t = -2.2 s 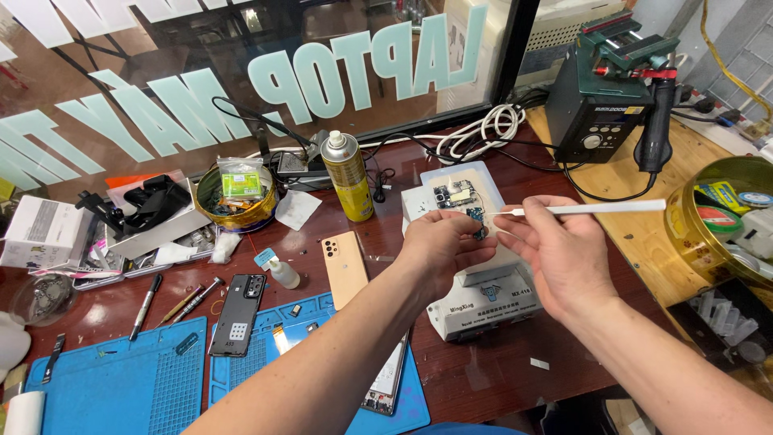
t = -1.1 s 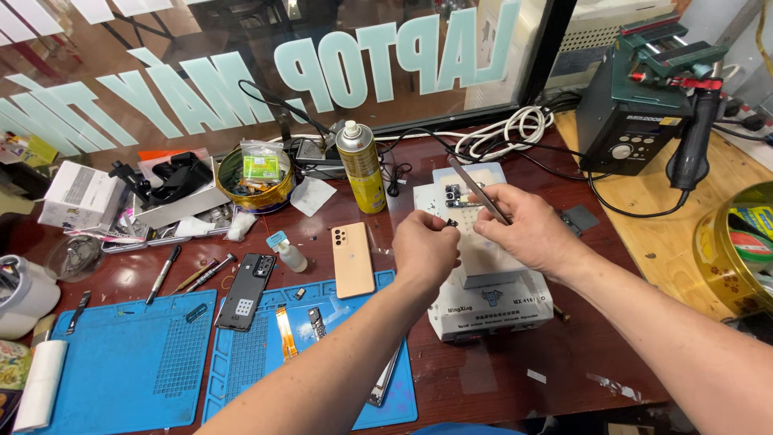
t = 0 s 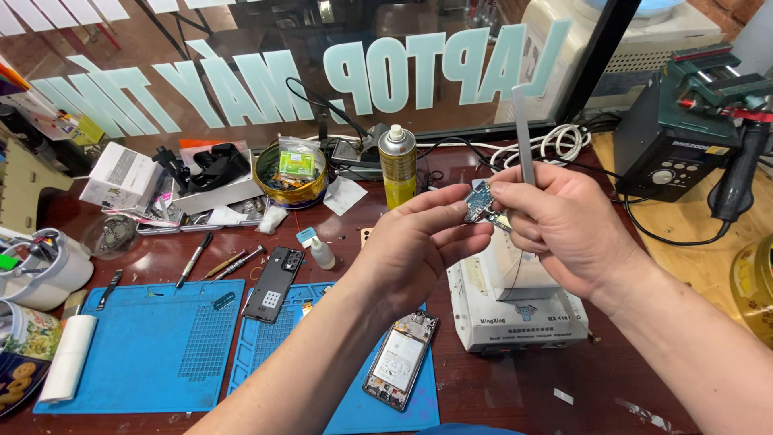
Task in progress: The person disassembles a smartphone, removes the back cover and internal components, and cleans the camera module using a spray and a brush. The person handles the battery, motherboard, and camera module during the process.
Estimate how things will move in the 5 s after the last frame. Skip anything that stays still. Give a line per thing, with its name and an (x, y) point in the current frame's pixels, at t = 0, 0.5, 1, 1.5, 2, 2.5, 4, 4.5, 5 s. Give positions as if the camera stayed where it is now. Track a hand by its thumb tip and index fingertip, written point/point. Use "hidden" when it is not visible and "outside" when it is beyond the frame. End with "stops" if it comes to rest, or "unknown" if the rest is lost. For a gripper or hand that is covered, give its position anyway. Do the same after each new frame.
small blue circuit board: (478, 202) (460, 205) (456, 213) (368, 233) (316, 262) (304, 290) (246, 220) hidden hidden
metal tweezers: (524, 143) (524, 222) (537, 206) (413, 259) (422, 258) (415, 257) (416, 268) stops
pink and white toothbrush: hidden hidden hidden (148, 216) (148, 216) (148, 216) (148, 216) (148, 216) (133, 222)
left hand: (458, 208)/(465, 192) (450, 214)/(456, 199) (443, 225)/(442, 208) (356, 229)/(357, 215) (303, 260)/(307, 246) (296, 286)/(300, 275) (225, 216)/(234, 226) (186, 213)/(180, 224) (169, 224)/(171, 234)
right hand: (500, 186)/(492, 187) (515, 254)/(535, 232) (532, 236)/(545, 224) (410, 269)/(418, 264) (435, 280)/(437, 275) (424, 271)/(427, 259) (247, 215)/(245, 214) (217, 210)/(219, 212) (224, 214)/(224, 215)

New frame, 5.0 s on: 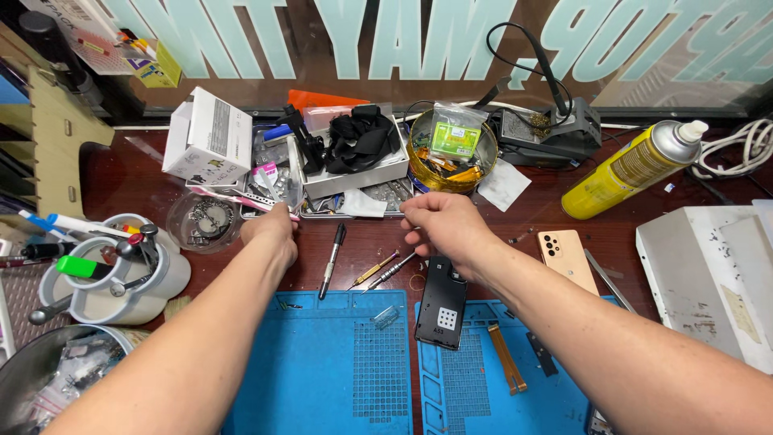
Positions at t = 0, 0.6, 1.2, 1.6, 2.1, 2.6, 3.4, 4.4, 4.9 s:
small blue circuit board: hidden hidden hidden hidden hidden hidden hidden (714, 273) (759, 293)
pink and white toothbrush: (242, 199) (481, 158) outside outside (633, 249) (565, 258) (688, 200) outside (755, 145)
left hand: (285, 202)/(285, 214) (515, 244)/(509, 255) (631, 275)/(639, 269) (679, 189)/(657, 190) (565, 248)/(551, 238) (418, 233)/(418, 227) (368, 235)/(389, 235) (696, 264)/(714, 243) (772, 296)/(746, 248)
right hand: (409, 212)/(399, 209) (486, 199)/(473, 193) outside (752, 215)/(687, 216) (587, 243)/(575, 244) (525, 246)/(512, 242) (670, 193)/(646, 175) (756, 144)/(721, 117) (739, 151)/(712, 120)

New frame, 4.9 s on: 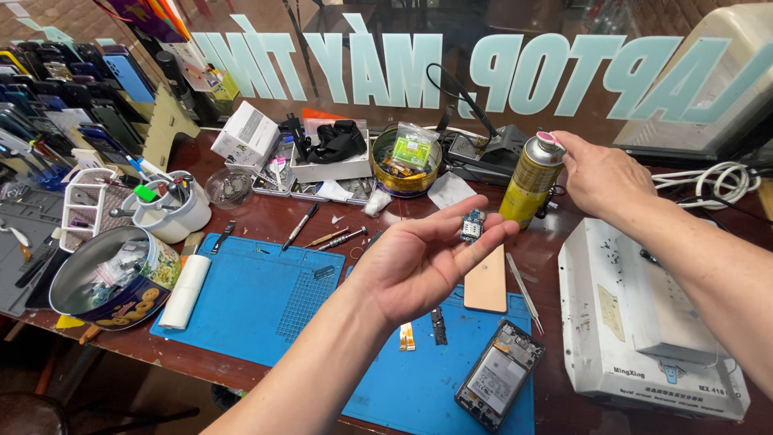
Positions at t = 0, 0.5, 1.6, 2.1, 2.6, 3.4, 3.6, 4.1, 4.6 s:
small blue circuit board: (472, 225) (458, 226) (452, 211) (446, 211) (454, 202) (451, 204) (444, 208) (442, 196) (435, 196)
pink and white toothbrush: (571, 153) (486, 227) (497, 203) (580, 165) (573, 149) (568, 144) (488, 157) (499, 190) (474, 186)
left hand: (457, 216)/(482, 200) (457, 222)/(468, 200) (443, 215)/(455, 195) (440, 213)/(450, 195) (446, 203)/(443, 193) (447, 208)/(441, 197) (446, 209)/(444, 200) (438, 201)/(435, 191) (436, 199)/(434, 192)
right hand: (563, 158)/(553, 137) (498, 232)/(474, 181) (488, 215)/(466, 172) (568, 173)/(570, 140) (563, 149)/(552, 130) (553, 146)/(547, 127) (497, 179)/(476, 139) (479, 190)/(454, 150) (475, 191)/(448, 151)

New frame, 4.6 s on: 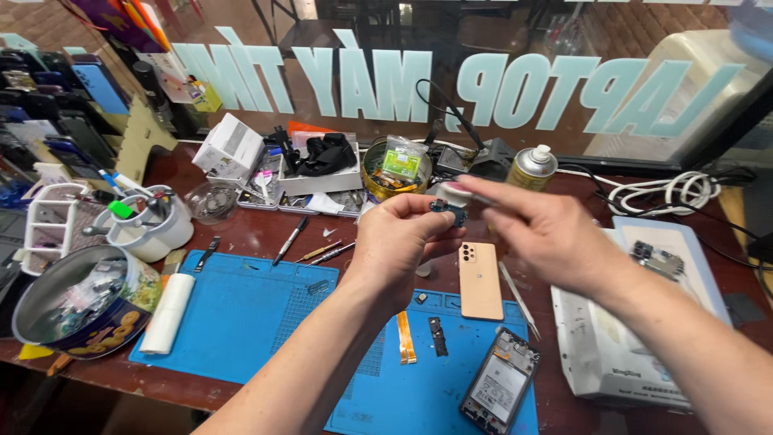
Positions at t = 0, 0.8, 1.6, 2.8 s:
small blue circuit board: (448, 213) (451, 209) (469, 220) (476, 213)
pink and white toothbrush: (489, 203) (483, 212) (569, 166) (526, 214)
left hand: (450, 216)/(446, 209) (452, 214)/(449, 208) (461, 223)/(462, 219) (467, 214)/(468, 202)
right hand: (490, 208)/(462, 170) (493, 228)/(471, 190) (564, 169)/(553, 151) (524, 233)/(505, 193)

